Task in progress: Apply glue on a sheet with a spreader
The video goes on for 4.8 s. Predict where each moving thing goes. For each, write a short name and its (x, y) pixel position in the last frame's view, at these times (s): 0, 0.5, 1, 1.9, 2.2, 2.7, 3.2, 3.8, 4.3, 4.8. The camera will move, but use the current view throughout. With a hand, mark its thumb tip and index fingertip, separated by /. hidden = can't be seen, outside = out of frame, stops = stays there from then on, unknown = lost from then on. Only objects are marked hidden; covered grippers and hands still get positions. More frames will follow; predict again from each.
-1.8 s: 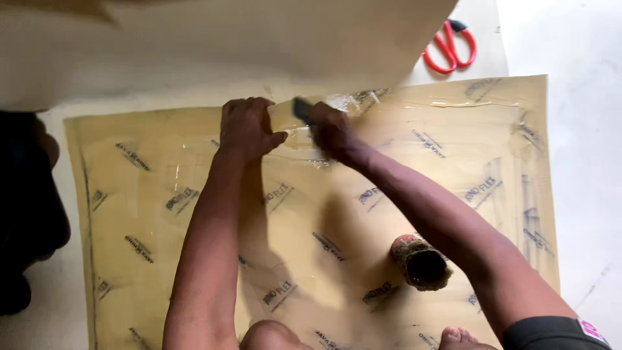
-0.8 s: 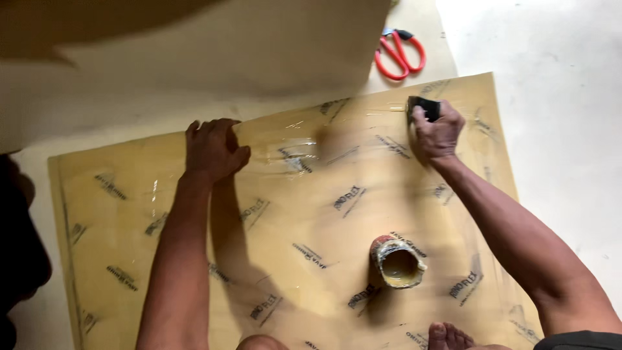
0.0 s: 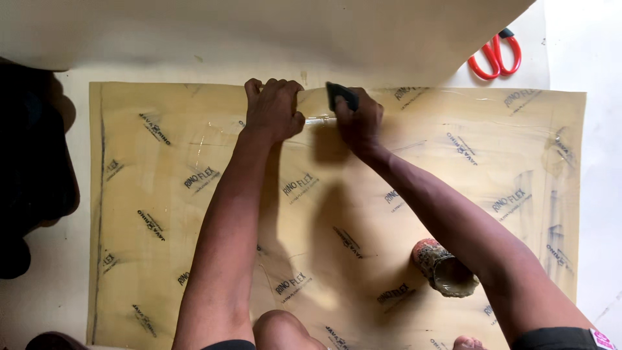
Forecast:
black glue spreader: (340, 96) (358, 99) (306, 74) (259, 79) (377, 108) (343, 96) (245, 102) (545, 168) (538, 134) (391, 115)
left hand: (297, 116)/(299, 92) (269, 113)/(268, 89) (246, 114)/(244, 89) (227, 110)/(221, 86) (241, 140)/(227, 103) (408, 296)/(400, 257) (382, 261)/(372, 240) (378, 253)/(362, 226) (375, 244)/(361, 226) (373, 244)/(360, 231)
right hand: (341, 96)/(344, 94) (358, 97)/(362, 99) (296, 77)/(298, 75) (255, 84)/(254, 81) (364, 106)/(370, 108) (342, 99)/(351, 112) (249, 108)/(248, 107) (530, 171)/(531, 161) (541, 132)/(546, 135) (392, 113)/(399, 118)

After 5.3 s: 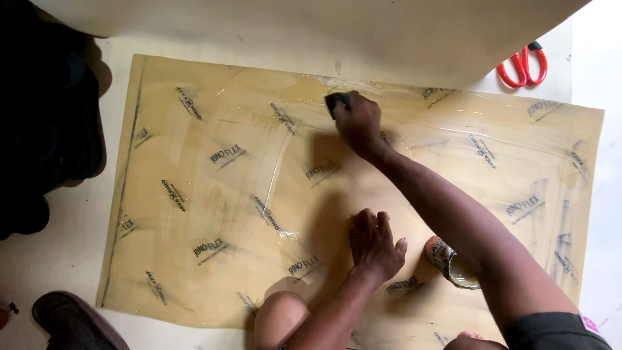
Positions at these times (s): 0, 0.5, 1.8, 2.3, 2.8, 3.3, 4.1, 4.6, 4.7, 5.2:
black glue spreader: (337, 103) (352, 111) (391, 139) (602, 159) (513, 152) (542, 211) (520, 301) (592, 253) outside (610, 160)
left hand: (404, 242)/(387, 224) (400, 239)/(386, 221) (396, 239)/(384, 223) (400, 235)/(386, 220) (401, 228)/(383, 218) (396, 219)/(385, 219) (438, 275)/(436, 237) (436, 272)/(434, 237) (445, 273)/(438, 237) (449, 275)/(440, 240)
right hand: (342, 102)/(346, 106) (359, 111)/(352, 117) (385, 138)/(383, 136) (586, 155)/(589, 151) (505, 157)/(501, 157) (552, 219)/(542, 211) (519, 304)/(521, 296) (578, 259)/(570, 259) (621, 206)/(612, 214) (618, 157)/(611, 162)

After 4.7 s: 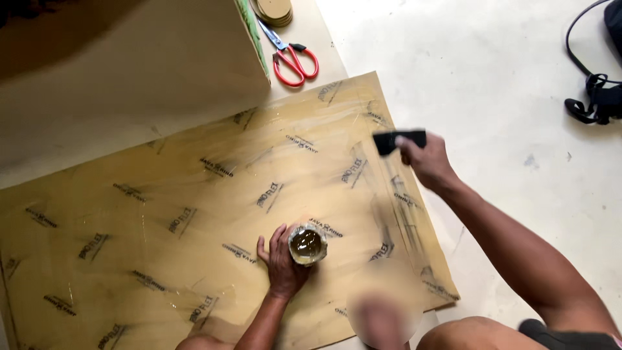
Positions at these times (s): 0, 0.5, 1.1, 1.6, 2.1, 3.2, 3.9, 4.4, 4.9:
black glue spreader: (398, 141) (392, 107) (374, 83) (398, 142) (416, 171) (410, 95) (394, 132) (375, 79) (404, 175)
left hand: (316, 254)/(294, 228) (319, 254)/(294, 230) (314, 254)/(293, 232) (314, 252)/(297, 231) (317, 252)/(298, 230) (439, 234)/(428, 218) (435, 229)/(423, 233) (435, 235)/(424, 234) (432, 242)/(425, 242)
right hand: (391, 143)/(394, 151) (394, 103)/(395, 108) (376, 84)/(367, 82) (399, 139)/(388, 138) (410, 173)/(412, 174) (408, 98)/(405, 91) (398, 133)/(386, 133) (382, 76)/(372, 77) (415, 162)/(418, 173)

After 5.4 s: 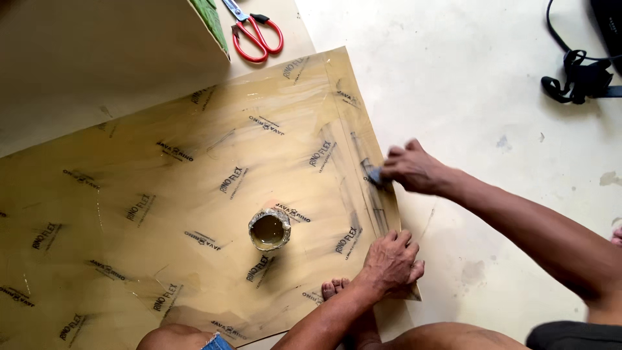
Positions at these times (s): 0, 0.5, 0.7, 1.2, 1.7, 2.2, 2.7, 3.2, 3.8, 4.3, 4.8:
black glue spreader: (376, 176) (383, 187) (411, 198) (338, 222) (266, 226) (274, 237) (338, 126) (351, 125) (294, 112) (201, 142) (106, 171)
open glue can: (269, 229) (269, 229) (269, 229) (269, 229) (263, 230) (254, 238) (222, 267) (216, 309) stops
left hand: (419, 261)/(407, 252) (424, 272)/(410, 267) (433, 284)/(419, 271) (318, 278)/(310, 265) (293, 237)/(256, 209) (284, 244)/(242, 221) (252, 271)/(211, 251) (248, 308)/(203, 300) (205, 327)/(189, 312) (177, 317)/(174, 304) (228, 334)/(192, 298)
right hand: (388, 171)/(389, 176) (397, 186)/(398, 189) (410, 208)/(407, 208) (343, 228)/(338, 218) (274, 233)/(272, 228) (274, 240)/(276, 239) (340, 125)/(341, 124) (344, 130)/(341, 127) (294, 111)/(301, 115) (199, 146)/(206, 141) (105, 175)/(117, 166)

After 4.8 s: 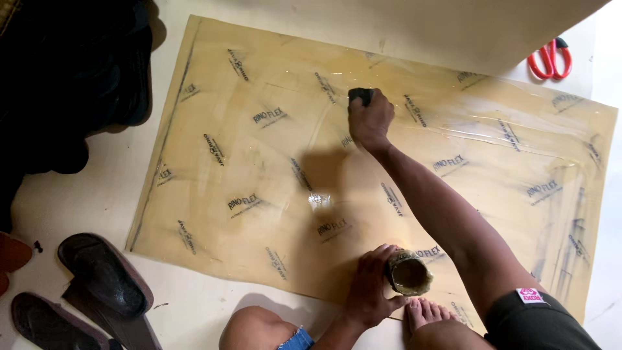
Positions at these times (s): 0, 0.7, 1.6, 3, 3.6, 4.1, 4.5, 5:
black glue spreader: (360, 96) (415, 180) (512, 146) (495, 210) (547, 165) (405, 129) (325, 121) (443, 241)
open glue can: (407, 273) (396, 260) (340, 235) (302, 230) (300, 229) (284, 231) (281, 229) (296, 229)
left hand: (411, 299)/(394, 248) (409, 282)/(389, 245) (359, 253)/(326, 222) (331, 240)/(291, 222) (327, 237)/(291, 222) (310, 237)/(269, 222) (306, 237)/(265, 221) (324, 236)/(286, 219)
right hand: (362, 99)/(366, 98) (424, 187)/(419, 186) (513, 147)/(516, 152) (495, 223)/(479, 208) (546, 160)/(549, 164) (400, 123)/(402, 132) (329, 123)/(332, 120) (456, 235)/(448, 229)

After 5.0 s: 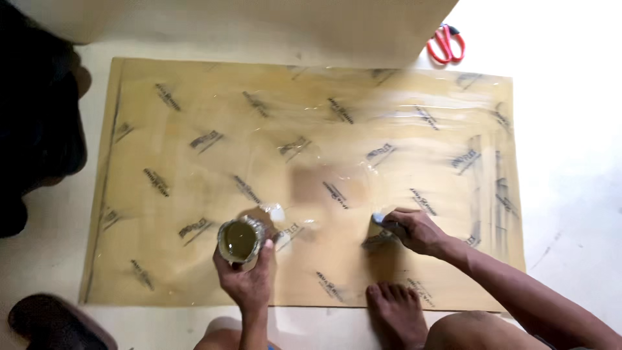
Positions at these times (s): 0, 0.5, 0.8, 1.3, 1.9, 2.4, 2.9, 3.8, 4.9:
black glue spreader: (387, 223) (477, 107) (403, 109) (394, 195) (334, 249) (340, 239) (523, 181) (492, 149) (310, 137)
open glue can: (241, 240) (247, 235) (257, 230) (292, 237) (325, 246) (319, 239) (297, 243) (325, 266) (218, 257)
left hand: (268, 240)/(229, 233) (271, 238)/(235, 231) (281, 235)/(244, 224) (311, 244)/(275, 226) (342, 258)/(314, 231) (335, 251)/(306, 231) (319, 258)/(285, 237) (343, 284)/(312, 250) (242, 255)/(200, 254)
right hand: (396, 215)/(390, 211) (477, 113)/(477, 110) (405, 113)/(403, 119) (399, 198)/(393, 193) (336, 251)/(334, 244) (341, 244)/(336, 238) (532, 185)/(520, 180) (495, 146)/(496, 150) (309, 136)/(316, 138)

